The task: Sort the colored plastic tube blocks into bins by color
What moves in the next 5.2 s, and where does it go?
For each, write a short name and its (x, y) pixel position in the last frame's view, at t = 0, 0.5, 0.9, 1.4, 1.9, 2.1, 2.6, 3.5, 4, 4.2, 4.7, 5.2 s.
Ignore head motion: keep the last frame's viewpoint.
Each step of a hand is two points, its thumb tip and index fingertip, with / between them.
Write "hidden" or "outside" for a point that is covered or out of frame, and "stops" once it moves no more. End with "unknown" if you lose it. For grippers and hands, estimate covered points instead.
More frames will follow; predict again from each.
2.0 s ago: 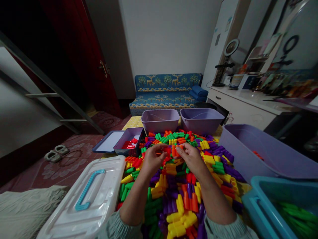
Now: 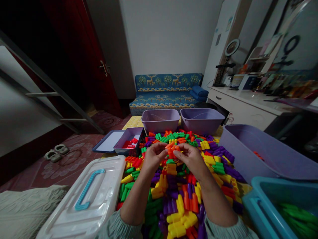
bunch of orange tube blocks: (172, 151) (172, 151) (172, 152) (188, 149) outside (305, 225) stops
purple tube block: hidden hidden hidden hidden hidden hidden hidden hidden (172, 182) (171, 179) (177, 159) (176, 157)
left hand: (172, 150)/(168, 147) (172, 150)/(169, 148) (172, 151)/(170, 148) (173, 151)/(170, 148) (172, 151)/(170, 149) (173, 151)/(170, 149) (170, 155)/(171, 150) (162, 154)/(164, 148) (154, 154)/(154, 146) (157, 155)/(155, 146) (161, 156)/(160, 158) (159, 150)/(157, 140)
right hand: (174, 151)/(174, 151) (174, 150)/(175, 145) (172, 153)/(172, 147) (186, 150)/(186, 143) outside outside/(314, 146) (179, 153)/(178, 146) (176, 159)/(173, 157) (176, 181)/(171, 170) (172, 189)/(167, 172) (176, 163)/(178, 160) (174, 160)/(176, 159)

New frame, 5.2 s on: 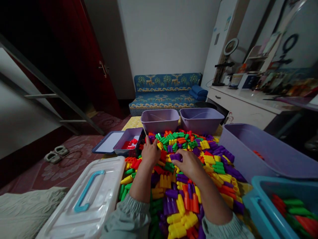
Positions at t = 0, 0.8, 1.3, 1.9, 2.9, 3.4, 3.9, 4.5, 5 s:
purple tube block: (176, 157) (183, 146) (184, 145) hidden hidden hidden hidden hidden hidden
bunch of green tube blocks: hidden hidden (170, 167) (171, 167) (170, 150) (174, 150) (177, 153) (178, 147) (180, 147)
left hand: (159, 151)/(157, 141) (169, 151)/(167, 146) (165, 152)/(162, 141) (170, 172)/(172, 164) (163, 145)/(168, 142) (167, 146)/(175, 139) (186, 161)/(182, 144) (178, 151)/(176, 138) (179, 153)/(177, 139)
right hand: (174, 161)/(176, 159) (179, 146)/(179, 143) (182, 145)/(183, 142) (187, 173)/(181, 161) (174, 151)/(178, 151) (172, 155)/(175, 145) (176, 160)/(178, 155) (174, 153)/(175, 146) (173, 151)/(176, 143)

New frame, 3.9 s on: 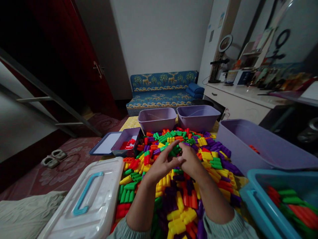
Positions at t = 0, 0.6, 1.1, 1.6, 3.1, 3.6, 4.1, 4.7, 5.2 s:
bunch of orange tube blocks: (300, 214) (300, 214) (300, 214) (300, 214) (308, 216) (317, 217) outside (274, 154) hidden
bunch of green tube blocks: (175, 151) (175, 145) (177, 144) (182, 144) hidden hidden hidden hidden hidden
left hand: (183, 158)/(179, 142) (175, 149)/(173, 136) (176, 151)/(174, 137) (185, 153)/(178, 135) (299, 203)/(298, 199) unknown
right hand: (174, 157)/(176, 152) (171, 151)/(172, 143) (171, 149)/(173, 141) (179, 152)/(178, 139) unknown

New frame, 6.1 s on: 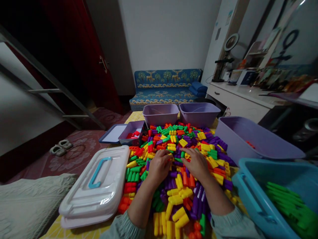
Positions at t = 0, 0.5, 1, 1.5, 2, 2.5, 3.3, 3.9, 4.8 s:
bunch of green tube blocks: hidden hidden hidden hidden (184, 154) (187, 147) (189, 142) (186, 157) (177, 141)
left hand: (171, 161)/(175, 158) (172, 161)/(176, 159) (172, 161)/(175, 159) (172, 161)/(175, 159) (171, 161)/(176, 159) (172, 154)/(176, 150) (176, 145)/(175, 144) (168, 151)/(173, 150) (172, 141)/(173, 140)
right hand: (184, 157)/(181, 150) (184, 157)/(182, 149) (184, 157)/(182, 150) (184, 157)/(182, 150) (185, 157)/(185, 147) (182, 148)/(185, 145) (187, 140)/(184, 139) (187, 158)/(180, 156) (179, 144)/(179, 143)

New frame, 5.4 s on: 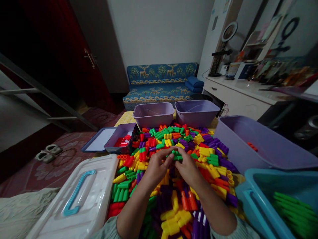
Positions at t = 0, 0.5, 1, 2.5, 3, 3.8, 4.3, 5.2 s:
left hand: (175, 154)/(176, 147) (170, 154)/(171, 150) (164, 152)/(166, 147) (167, 157)/(166, 158) (164, 160)/(166, 149) (164, 158)/(171, 150) (163, 148)/(161, 145) (172, 156)/(168, 142)

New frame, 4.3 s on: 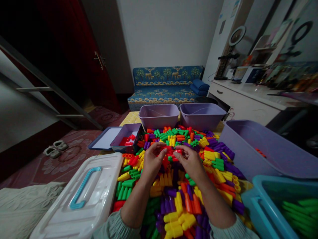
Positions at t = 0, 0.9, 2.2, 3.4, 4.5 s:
bunch of red tube blocks: (170, 153) (171, 153) (123, 141) (127, 142) (127, 142)
red-orange tube block: hidden hidden (169, 153) (169, 153) (176, 155)
small green tube block: hidden hidden hidden (156, 160) (167, 154)
left hand: (168, 149)/(166, 146) (178, 158)/(173, 143) (118, 141)/(115, 138) (157, 165)/(162, 156) (170, 155)/(169, 154)
right hand: (174, 153)/(174, 149) (176, 152)/(175, 147) (176, 151)/(174, 148) (171, 160)/(169, 155) (174, 158)/(170, 152)

